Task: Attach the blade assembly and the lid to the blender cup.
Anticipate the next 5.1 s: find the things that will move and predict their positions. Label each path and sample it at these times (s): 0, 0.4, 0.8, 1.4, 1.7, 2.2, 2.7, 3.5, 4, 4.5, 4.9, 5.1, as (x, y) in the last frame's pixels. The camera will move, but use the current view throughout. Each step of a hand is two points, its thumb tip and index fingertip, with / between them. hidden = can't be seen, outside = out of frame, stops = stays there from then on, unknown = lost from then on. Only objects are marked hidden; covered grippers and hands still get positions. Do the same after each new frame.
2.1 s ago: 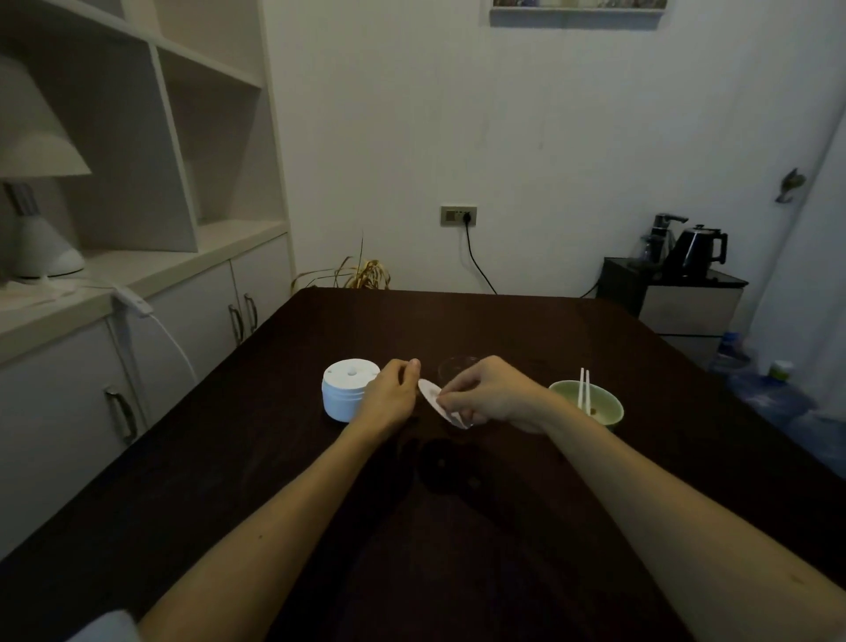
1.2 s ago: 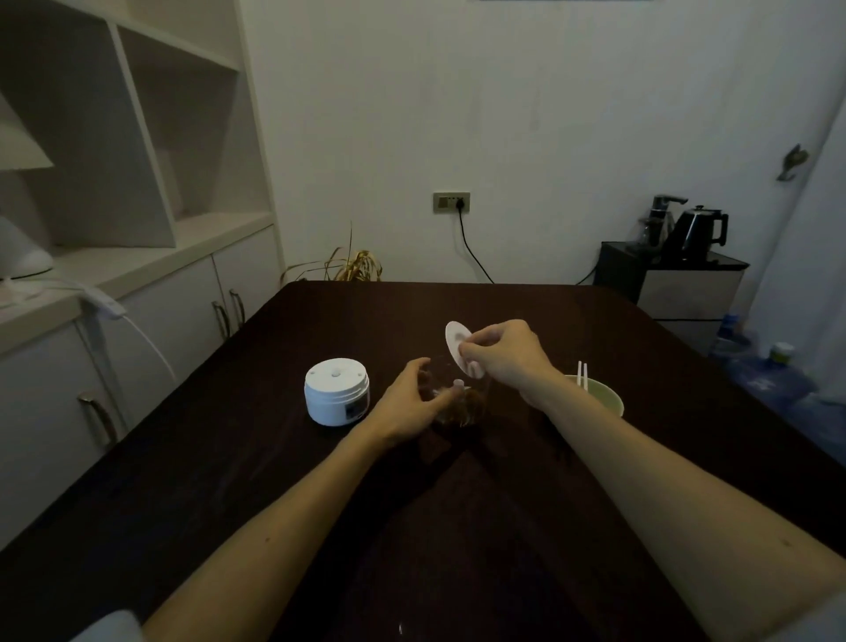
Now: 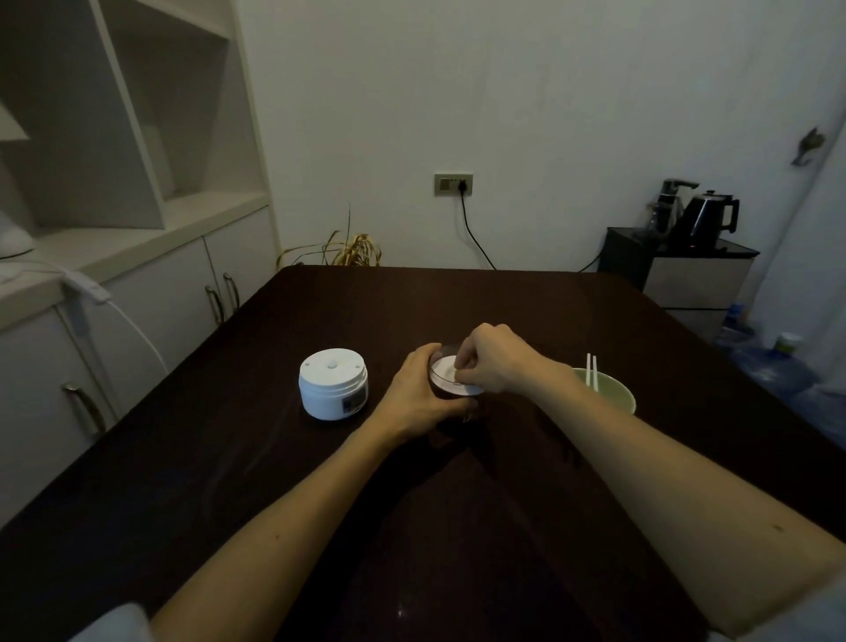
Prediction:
white blender motor lid: (333, 384) (333, 384) (333, 384) (344, 379) (342, 379) (341, 374) (380, 335) (505, 321) (482, 324) (459, 353) stops
left hand: (477, 405)/(440, 343) (475, 405)/(439, 341) (452, 382)/(423, 329) (371, 369)/(326, 324) (368, 383)/(317, 336) (366, 373)/(309, 333) (402, 328)/(344, 291) (509, 371)/(442, 298) (496, 396)/(434, 317) (484, 405)/(442, 324) (474, 404)/(442, 336) (473, 407)/(444, 349)
right hand: (456, 370)/(455, 365) (450, 369)/(458, 363) (438, 329)/(440, 340) (372, 335)/(376, 351) (360, 343)/(361, 372) (361, 340)/(361, 369) (407, 305)/(394, 327) (508, 277)/(512, 308) (462, 291)/(487, 288) (426, 340)/(449, 305) (424, 354)/(438, 312) (424, 358)/(436, 318)

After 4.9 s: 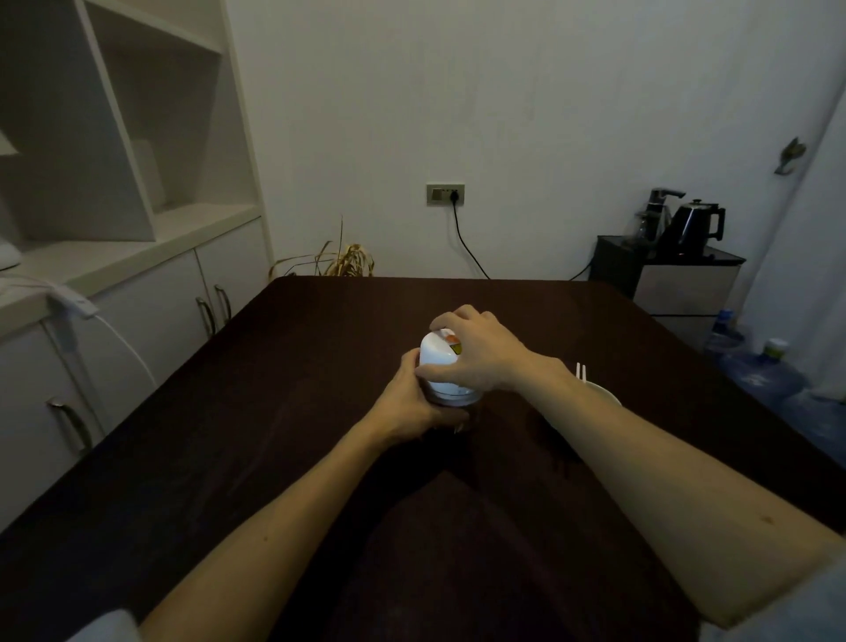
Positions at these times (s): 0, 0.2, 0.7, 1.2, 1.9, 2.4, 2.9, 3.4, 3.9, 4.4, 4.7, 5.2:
left hand: (465, 415)/(432, 347) (464, 418)/(435, 360) (480, 414)/(445, 363) (482, 403)/(439, 349) (477, 417)/(435, 357) (480, 415)/(447, 355) (474, 409)/(450, 357) (478, 421)/(449, 358) (477, 420)/(445, 359) (478, 420)/(442, 356) stops
right hand: (414, 366)/(428, 323) (414, 369)/(426, 329) (411, 361)/(431, 330) (407, 350)/(445, 323) (411, 356)/(429, 329) (410, 356)/(431, 330) (411, 352)/(437, 326) (409, 359)/(422, 334) (411, 359)/(423, 333) (421, 334)/(421, 330) (440, 322)/(428, 324) (456, 329)/(432, 328)

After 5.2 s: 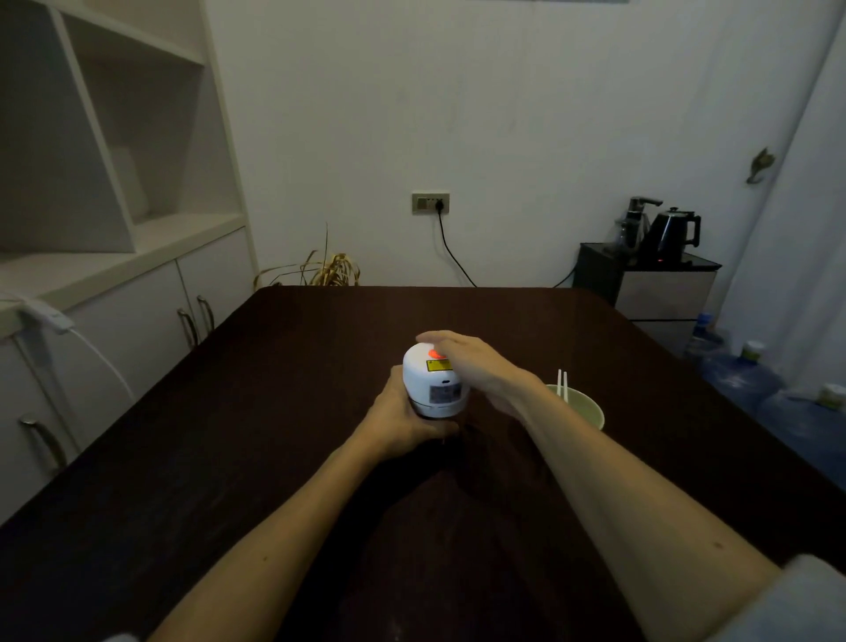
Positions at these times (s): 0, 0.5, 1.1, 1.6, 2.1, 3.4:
left hand: (455, 430)/(420, 365) (458, 428)/(421, 365) (458, 429)/(421, 365) (456, 429)/(422, 366) (456, 429)/(419, 365) (460, 403)/(417, 332)

